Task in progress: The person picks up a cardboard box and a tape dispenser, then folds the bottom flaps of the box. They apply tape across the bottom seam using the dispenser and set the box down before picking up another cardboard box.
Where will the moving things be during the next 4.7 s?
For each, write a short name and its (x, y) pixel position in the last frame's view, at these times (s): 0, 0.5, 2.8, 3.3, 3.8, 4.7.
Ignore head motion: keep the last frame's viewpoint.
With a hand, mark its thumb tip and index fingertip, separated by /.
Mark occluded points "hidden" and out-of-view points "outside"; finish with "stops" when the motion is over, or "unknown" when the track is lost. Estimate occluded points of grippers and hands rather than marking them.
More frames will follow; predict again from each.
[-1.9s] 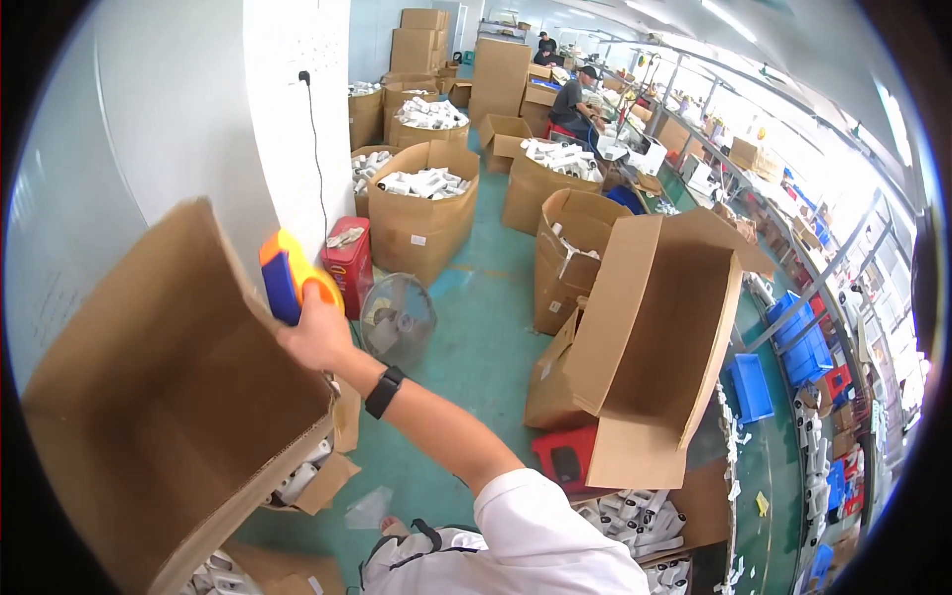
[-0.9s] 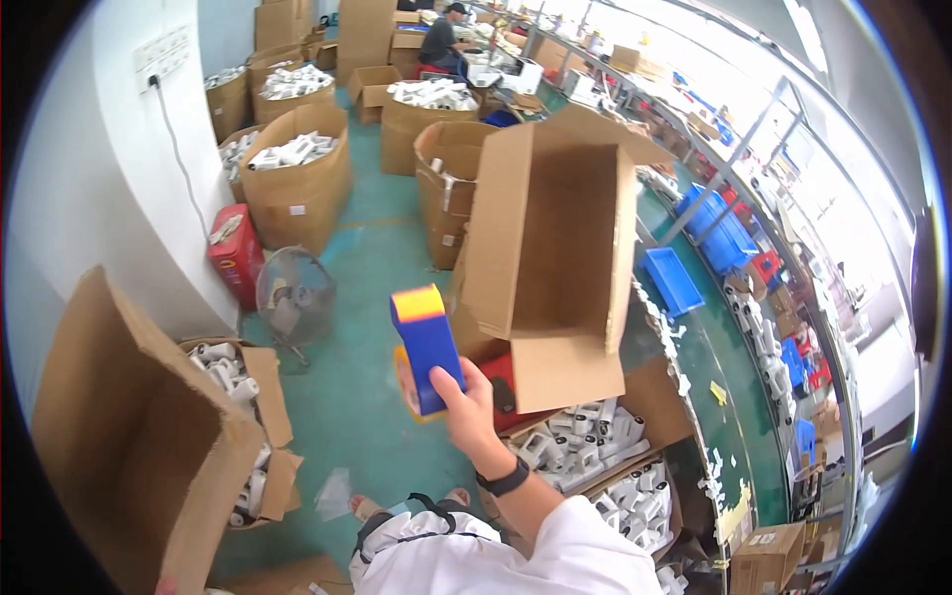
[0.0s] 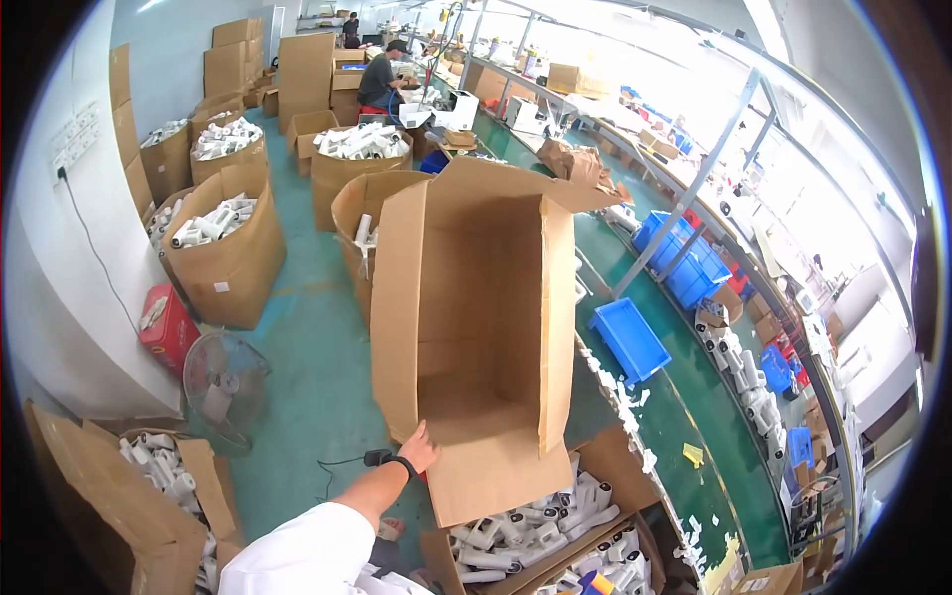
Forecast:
blue and orange tape dispenser: (593, 583) outside hidden hidden hidden hidden
empty cardboard box with open flaps: (479, 327) (498, 304) hidden hidden hidden hidden
left hand: (431, 453)/(432, 445) (445, 417)/(437, 415) unknown

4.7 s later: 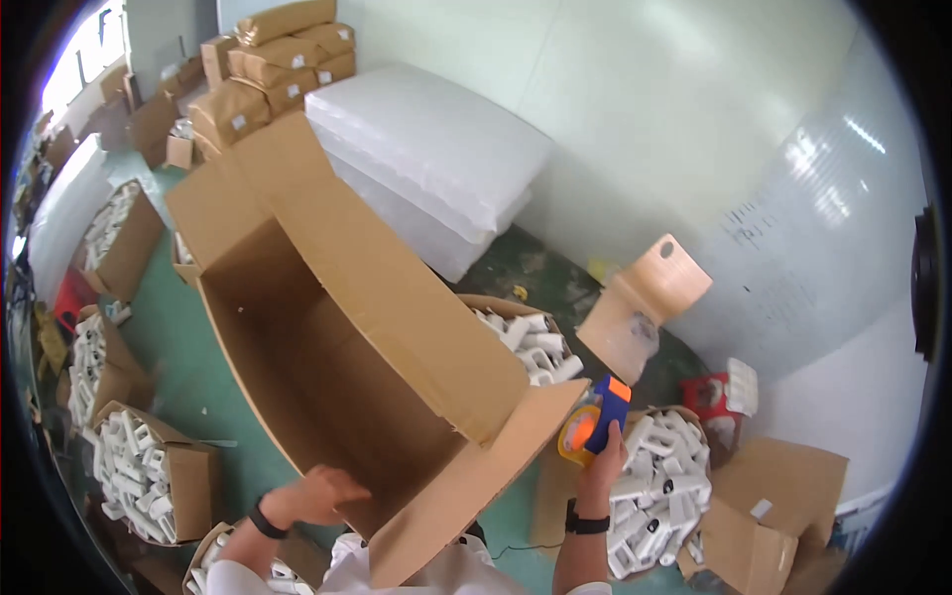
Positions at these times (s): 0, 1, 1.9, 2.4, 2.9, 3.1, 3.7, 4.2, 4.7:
blue and orange tape dispenser: (597, 419) (588, 365) (572, 321) (567, 322) (588, 339) (586, 372) (573, 392) (576, 392) (546, 414)
empty cardboard box with open flaps: (364, 357) (434, 363) (438, 362) (438, 362) (438, 362) (438, 362) (432, 364) (468, 367) (505, 380)
left hand: (351, 514)/(371, 488) (505, 319)/(511, 305) (539, 288)/(543, 299) (536, 296)/(540, 301) (463, 282)/(463, 276) (433, 301)/(434, 297) (445, 330)/(462, 303) (486, 339)/(516, 327) (522, 341)/(560, 332)
right hand: (618, 422)/(604, 419) (614, 349)/(605, 365) (590, 306)/(578, 306) (585, 308)/(572, 311) (600, 319)/(590, 329) (598, 348)/(591, 361) (589, 368)/(585, 380) (591, 367)/(585, 381) (566, 396)/(558, 411)

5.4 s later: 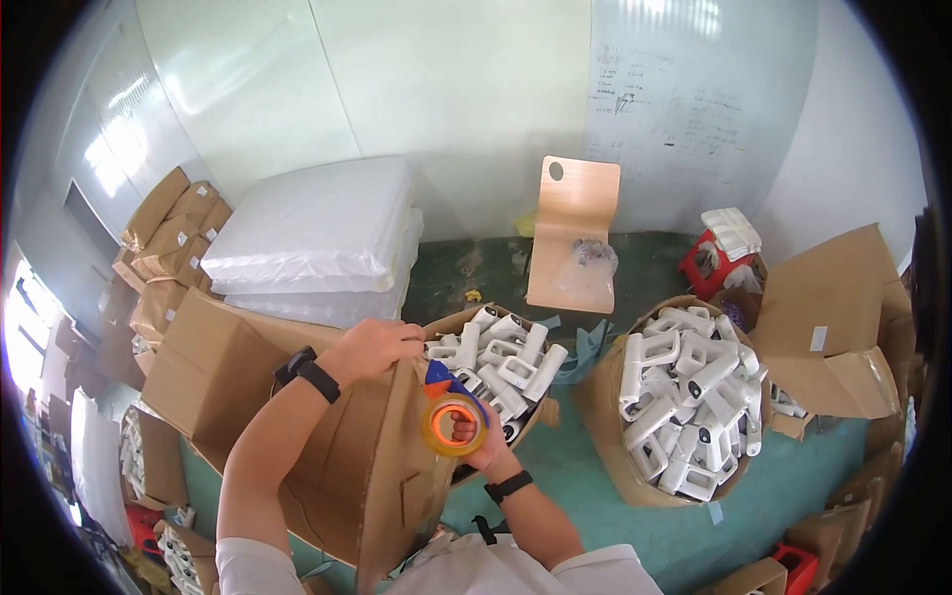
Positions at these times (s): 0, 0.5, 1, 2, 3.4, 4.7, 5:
blue and orange tape dispenser: (452, 414) (455, 425) (455, 428) (461, 424) outside outside outside
empty cardboard box with open flaps: (297, 431) (273, 442) (292, 462) (302, 454) (297, 429) (277, 453) (264, 457)
left hand: (401, 353)/(425, 353) (400, 370)/(409, 368) (397, 361)/(397, 364) (395, 358)/(396, 360) (418, 331)/(424, 333) (261, 564)/(266, 561) (238, 531)/(222, 524)
right hand: (477, 397)/(460, 408) (481, 406)/(464, 413) (482, 412)/(467, 422) (484, 407)/(472, 418) outside outside outside

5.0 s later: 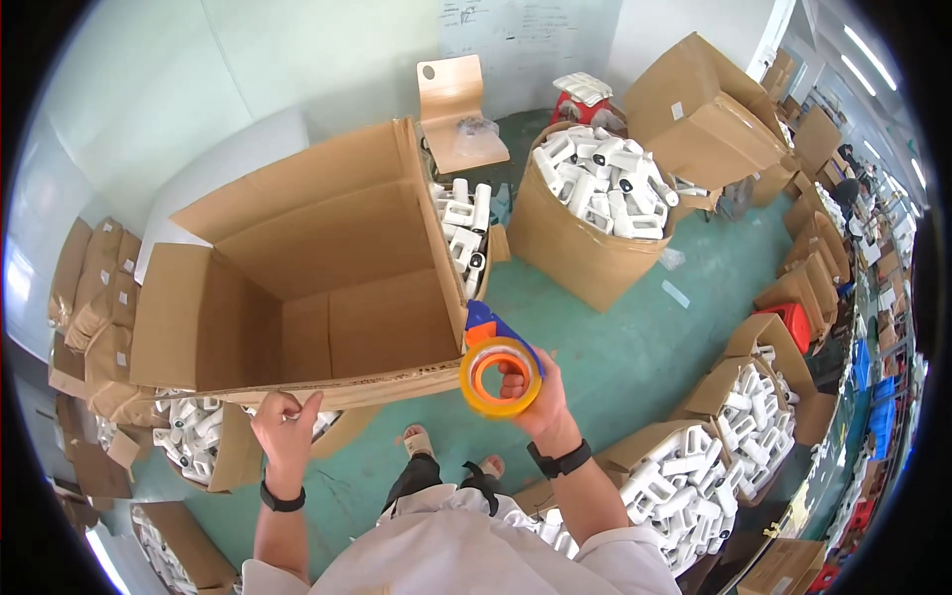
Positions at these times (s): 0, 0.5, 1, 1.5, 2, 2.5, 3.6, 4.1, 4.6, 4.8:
blue and orange tape dispenser: (497, 366) (490, 383) (480, 383) (481, 398) (494, 396) (508, 400) (397, 415) (415, 416) (426, 404) (431, 406)
empty cardboard box with open flaps: (312, 283) (332, 274) (318, 270) (332, 280) (331, 293) (336, 287) (346, 275) stops
left hand: (313, 403)/(293, 406) (332, 390)/(361, 344) (449, 270)/(494, 257) (458, 315)/(497, 315) (436, 279)/(457, 296) (429, 289)/(451, 307) (440, 313)/(475, 335) (288, 258)/(330, 212) (140, 387)/(110, 344) (154, 373)/(136, 369)
right hand: (528, 344)/(509, 360) (527, 369)/(504, 380) (520, 379)/(493, 384) (525, 395)/(495, 403) (535, 380)/(510, 396) (543, 380)/(525, 399) (430, 413)/(411, 422) (441, 418)/(418, 408) (449, 401)/(431, 406) (450, 403)/(433, 397)

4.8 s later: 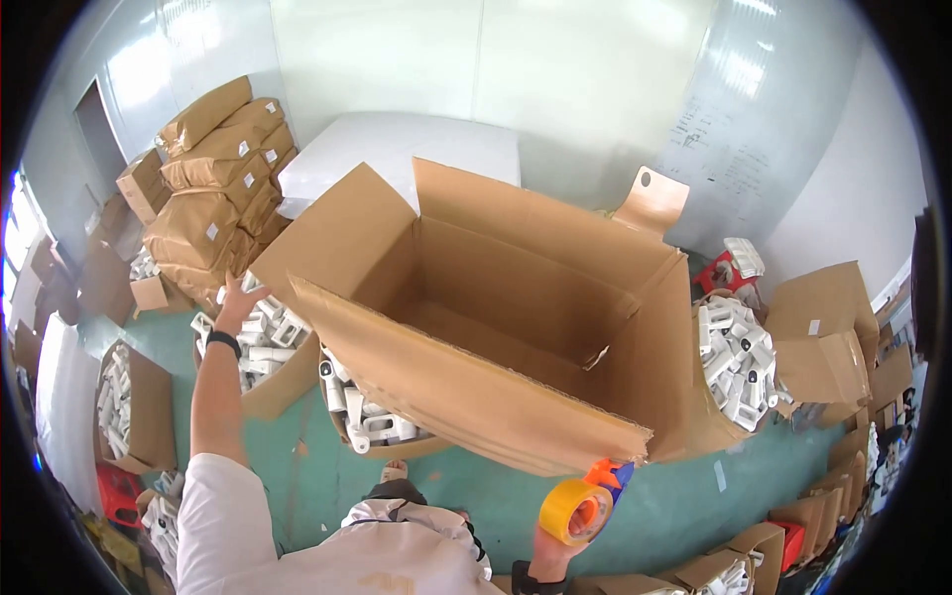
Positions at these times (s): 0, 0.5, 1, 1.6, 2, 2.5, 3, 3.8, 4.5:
blue and orange tape dispenser: (585, 501) (610, 479) (700, 421) (696, 421) (690, 428) (685, 433) (686, 435) (432, 564) (455, 557)
empty cardboard box with open flaps: (483, 312) (497, 301) (535, 359) (541, 378) (579, 365) (590, 373) (584, 373) (566, 377) (602, 417)
left hand: (268, 295)/(244, 271) (324, 332)/(323, 294) (394, 504)/(392, 441) (643, 318)/(678, 287) (725, 333)/(754, 363) (736, 359)/(740, 374) (734, 358)/(734, 358) (740, 327)/(737, 326) (557, 496)/(562, 545)
right hand: (601, 506)/(593, 496) (629, 486)/(624, 475) (713, 434)/(713, 411) (712, 436)/(710, 425) (704, 438)/(700, 432) (699, 446)/(693, 439) (702, 449)/(697, 443) (456, 585)/(448, 567) (480, 578)/(464, 570)

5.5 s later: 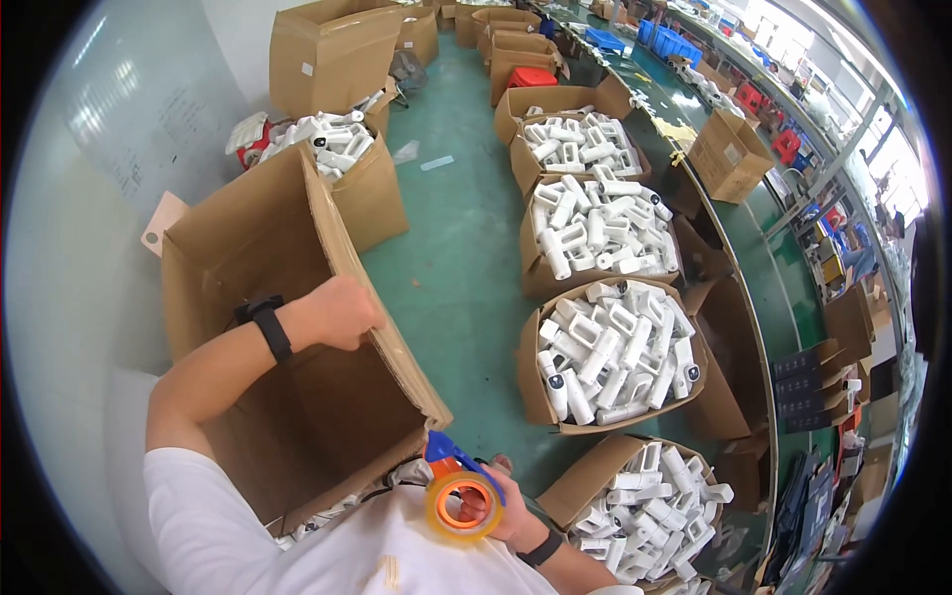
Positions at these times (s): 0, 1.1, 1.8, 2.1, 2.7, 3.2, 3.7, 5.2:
blue and orange tape dispenser: (461, 491) (461, 482) (450, 483) (449, 475) (454, 451) (450, 425) (438, 429) (436, 407)
empty cardboard box with open flaps: (290, 342) (290, 335) (298, 319) (298, 314) (291, 305) (283, 305) (288, 299) (298, 292)
left hand: (352, 336)/(372, 328) (366, 360)/(402, 334) (366, 328)/(386, 317) (410, 407)/(446, 419) (417, 365)/(440, 381) (419, 335)/(425, 338) (421, 256)/(427, 257) (227, 356)/(232, 331)
right hand: (487, 465)/(470, 485) (482, 461)/(468, 479) (473, 460)/(460, 476) (470, 453)/(457, 468) (482, 435)/(464, 451) (482, 407)/(458, 424) (479, 412)/(450, 427) (460, 388)/(445, 405)

